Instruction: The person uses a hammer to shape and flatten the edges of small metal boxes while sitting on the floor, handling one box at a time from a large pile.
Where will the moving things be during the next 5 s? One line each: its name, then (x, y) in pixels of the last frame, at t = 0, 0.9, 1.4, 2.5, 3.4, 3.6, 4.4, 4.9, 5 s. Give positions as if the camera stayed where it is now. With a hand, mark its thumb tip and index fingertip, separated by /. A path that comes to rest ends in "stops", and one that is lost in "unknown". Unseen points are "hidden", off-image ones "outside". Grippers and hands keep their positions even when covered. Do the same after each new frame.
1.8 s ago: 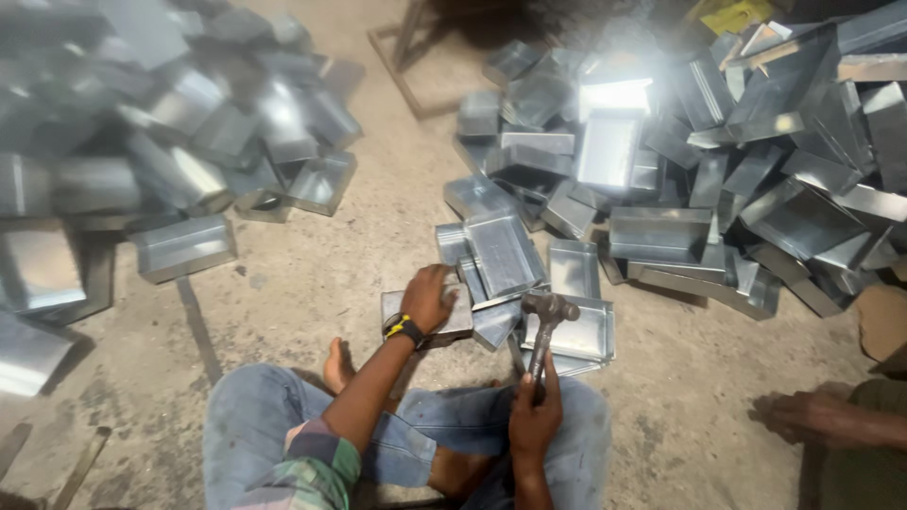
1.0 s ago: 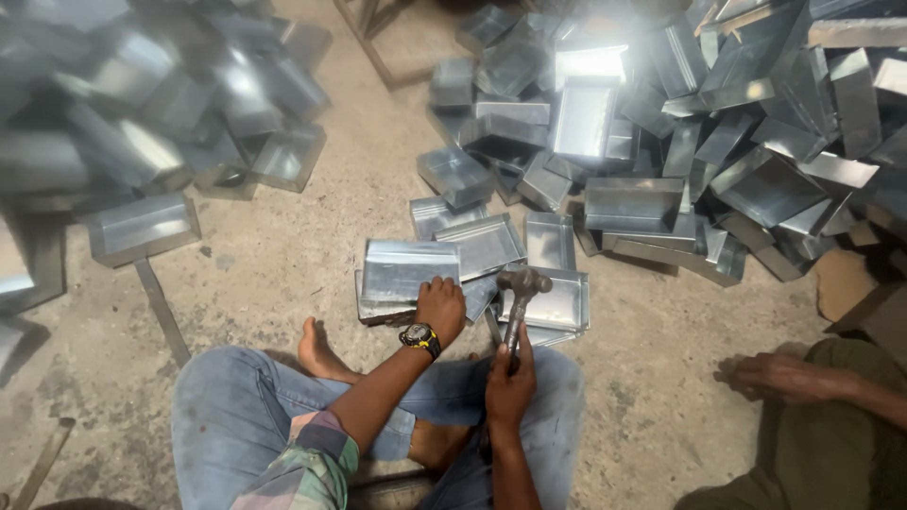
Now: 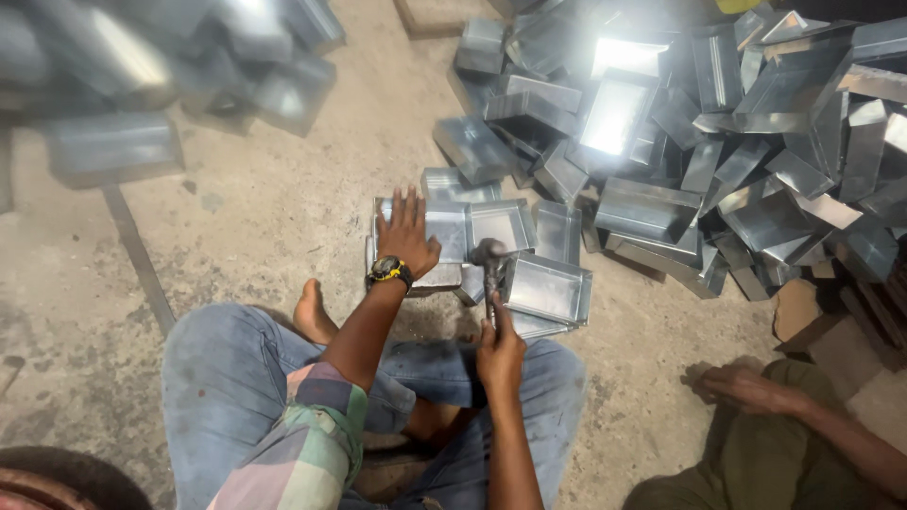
ball-peen hammer: (492, 278) (501, 269) (478, 272) (552, 290) (478, 266) (468, 266) (501, 279) (537, 282) (605, 314)
small sheet-metal box: (422, 231) (413, 268) (410, 270) (418, 234) (409, 266) (408, 257) (404, 269) (412, 264) (411, 267)
left hand: (432, 245)/(418, 201) (426, 287)/(415, 232) (426, 285)/(418, 237) (438, 251)/(422, 199) (438, 290)/(425, 231) (441, 291)/(422, 238) (415, 258)/(419, 231) (419, 273)/(416, 246) (420, 274)/(414, 247)
right hand: (492, 324)/(504, 297) (494, 314)/(509, 287) (476, 315)/(487, 291) (517, 340)/(539, 318) (473, 306)/(484, 281) (471, 311)/(483, 284) (495, 323)/(510, 298) (520, 327)/(535, 303) (562, 353)/(573, 327)

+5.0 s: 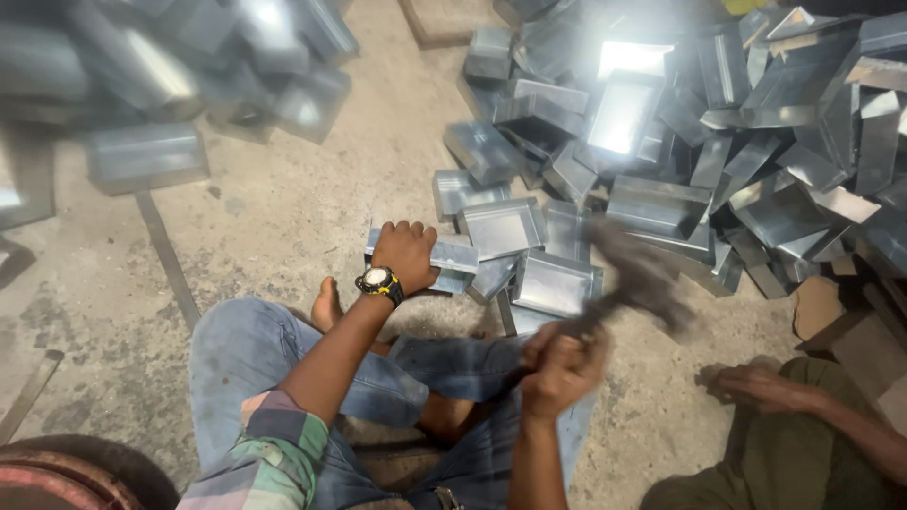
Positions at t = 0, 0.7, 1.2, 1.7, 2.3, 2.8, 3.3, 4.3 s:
ball-peen hammer: (612, 297) (574, 258) (537, 273) (559, 282) (442, 262) (458, 242) (425, 246) (481, 265)
small sheet-metal box: (422, 261) (420, 254) (418, 252) (425, 255) (440, 247) (446, 249) (442, 246) (425, 244)
left hand: (432, 268)/(425, 241) (424, 256)/(421, 240) (426, 261)/(422, 242) (411, 250)/(406, 222) (399, 265)/(386, 249) (398, 264)/(386, 247) (401, 266)/(384, 241) (381, 241)/(381, 220)
right hand: (570, 337)/(581, 312) (556, 310)/(553, 297) (529, 326)/(524, 308) (540, 326)/(532, 324) (451, 292)/(467, 288) (453, 290)/(461, 284) (439, 286)/(448, 262) (485, 313)/(506, 275)

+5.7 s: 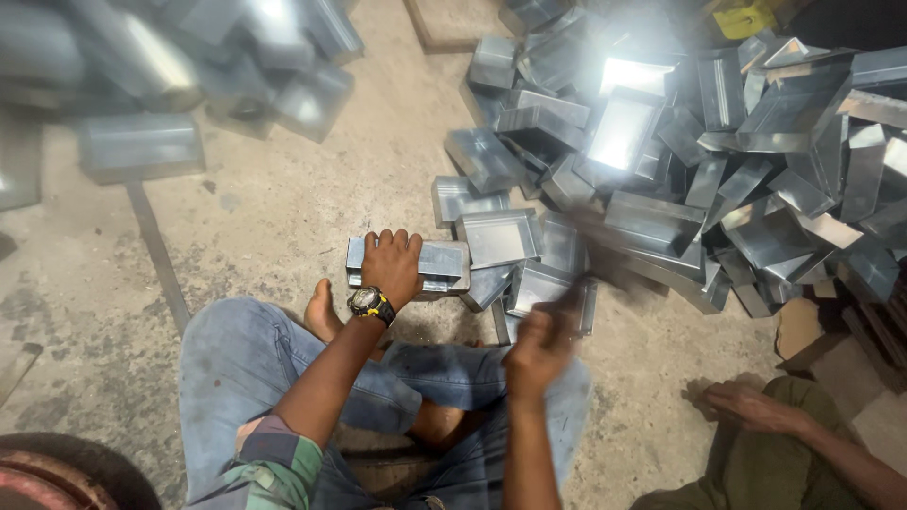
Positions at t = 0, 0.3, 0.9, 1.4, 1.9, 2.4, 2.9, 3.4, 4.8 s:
ball-peen hammer: (584, 276) (539, 276) (543, 298) (540, 324) (454, 286) (542, 305) (565, 281) (532, 278) (485, 332)
small sheet-metal box: (405, 262) (408, 264) (411, 263) (414, 270) (425, 264) (419, 273) (435, 279) (433, 280) (405, 311)
left hand: (415, 273)/(412, 250) (412, 267)/(415, 251) (411, 265)/(416, 250) (365, 270)/(343, 237) (383, 282)/(374, 262) (381, 268)/(383, 243) (428, 264)/(436, 246) (424, 271)/(435, 253) (385, 299)/(372, 298)
right hand: (537, 305)/(569, 280) (521, 331)/(545, 300) (514, 345)/(540, 316) (517, 365)/(544, 332) (445, 333)/(456, 305) (521, 353)/(552, 321) (522, 320)/(563, 282) (511, 334)/(543, 294) (482, 369)/(494, 346)

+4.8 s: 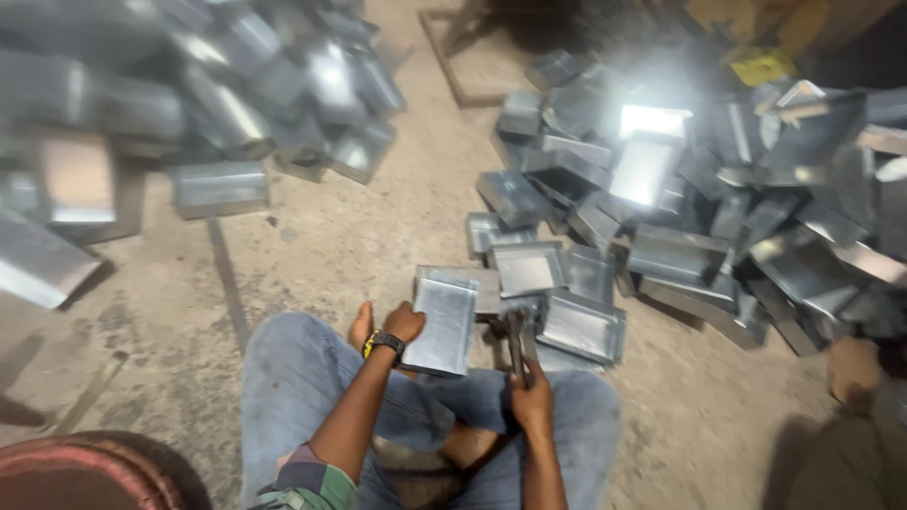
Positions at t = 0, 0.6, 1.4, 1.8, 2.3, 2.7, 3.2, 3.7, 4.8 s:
ball-peen hammer: (516, 340) (502, 349) (489, 357) (496, 366) (491, 361) (537, 328) (578, 303) (539, 300) (528, 278)
small sheet-metal box: (441, 323) outside hidden hidden hidden hidden hidden hidden hidden
small sheet-metal box: (529, 269) (529, 269) (529, 269) (538, 264) (459, 290) (462, 280) (467, 269) (466, 270) (465, 289)
left hand: (423, 310)/(411, 310) (248, 71)/(281, 54) (509, 294)/(511, 282) (519, 278)/(516, 281) (426, 316)/(436, 308) (471, 276)/(450, 240) (472, 265)/(454, 234) (468, 272)/(455, 233) (463, 301)/(453, 249)
right hand: (513, 374)/(525, 353) (501, 380)/(508, 360) (498, 400)/(496, 372) (491, 404)/(498, 369) (505, 400)/(501, 370) (540, 382)/(552, 361) (553, 345)/(575, 324) (530, 343)/(543, 323) (523, 324)/(534, 302)

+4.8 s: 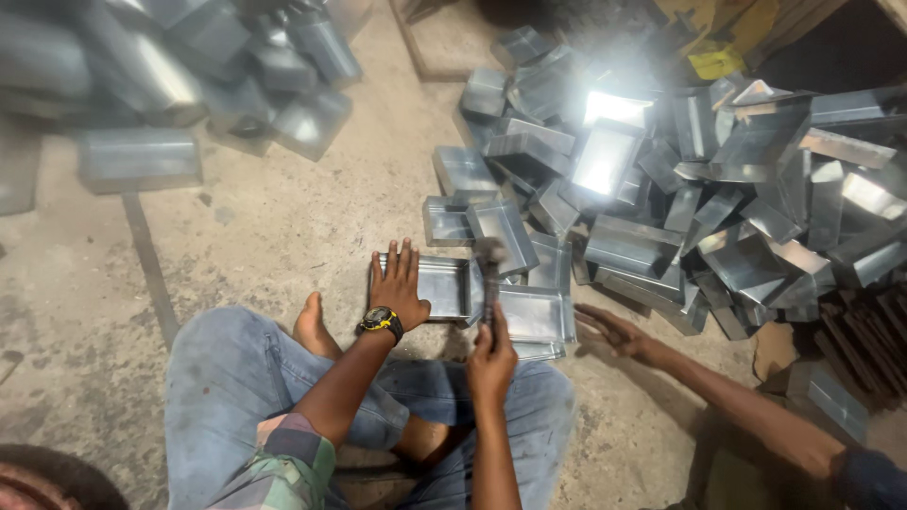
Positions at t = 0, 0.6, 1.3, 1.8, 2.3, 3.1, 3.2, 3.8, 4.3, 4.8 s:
ball-peen hammer: (490, 280) (513, 317) (517, 297) (550, 311) (515, 295) (491, 287) (469, 291) (521, 302) (539, 295) (496, 302)
small sheet-metal box: (422, 288) (432, 290) (425, 262) (419, 263) (420, 276) (421, 291) (417, 285) (427, 283) (424, 281) (423, 276)
left hand: (421, 302)/(410, 246) (412, 295)/(413, 273) (432, 272)/(422, 228) (427, 280)/(422, 230) (432, 299)/(422, 265) (430, 311)/(420, 274) (431, 311)/(420, 278) (422, 276)/(429, 264) (424, 289)/(425, 265) (423, 287)/(425, 265)
right hand: (484, 329)/(495, 305) (501, 353)/(515, 336) (497, 341)/(518, 320) (519, 359)/(544, 337) (502, 351)/(523, 327) (481, 335)/(494, 311) (471, 336)/(484, 313) (508, 349)/(523, 328) (510, 333)/(533, 310) (495, 352)/(513, 321)

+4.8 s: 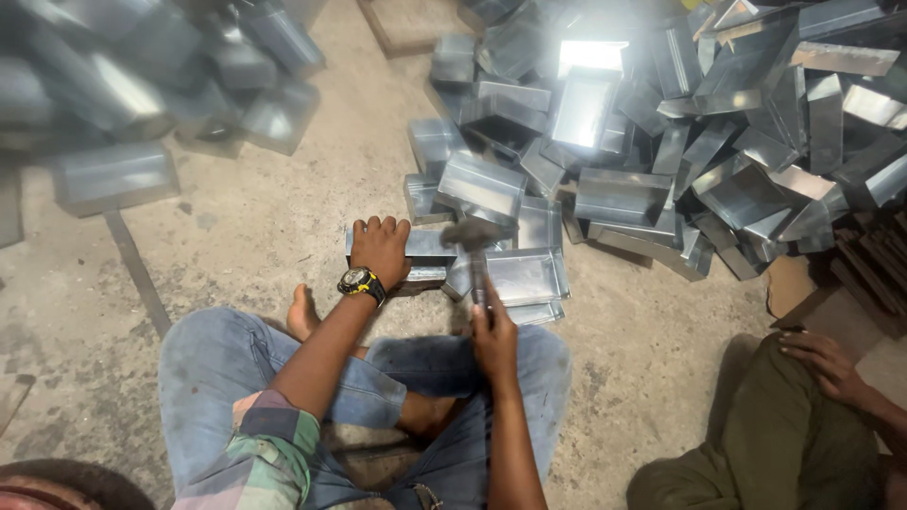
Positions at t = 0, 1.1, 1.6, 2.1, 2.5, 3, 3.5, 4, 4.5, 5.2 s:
ball-peen hammer: (476, 264) (453, 261) (416, 264) (482, 264) (462, 270) (465, 270) (533, 255) (464, 259) (452, 267) (492, 247)
small sheet-metal box: (402, 248) (411, 254) (415, 245) (391, 256) (397, 263) (391, 259) (385, 258) (382, 255) (380, 257) (432, 241)
left hand: (405, 260)/(403, 238) (369, 272)/(354, 242) (374, 270)/(359, 241) (370, 252)/(378, 227) (382, 249)/(384, 230) (363, 260)/(348, 221) (396, 269)/(386, 243) (388, 260)/(388, 242) (382, 253)/(384, 239) (397, 263)/(388, 240)
right hand: (481, 313)/(496, 280) (446, 304)/(468, 270) (418, 308)/(428, 276) (472, 327)/(497, 290) (463, 327)/(479, 288) (470, 322)/(483, 289) (519, 318)/(549, 281) (462, 303)/(475, 268) (453, 315)/(466, 283) (488, 319)/(506, 275)

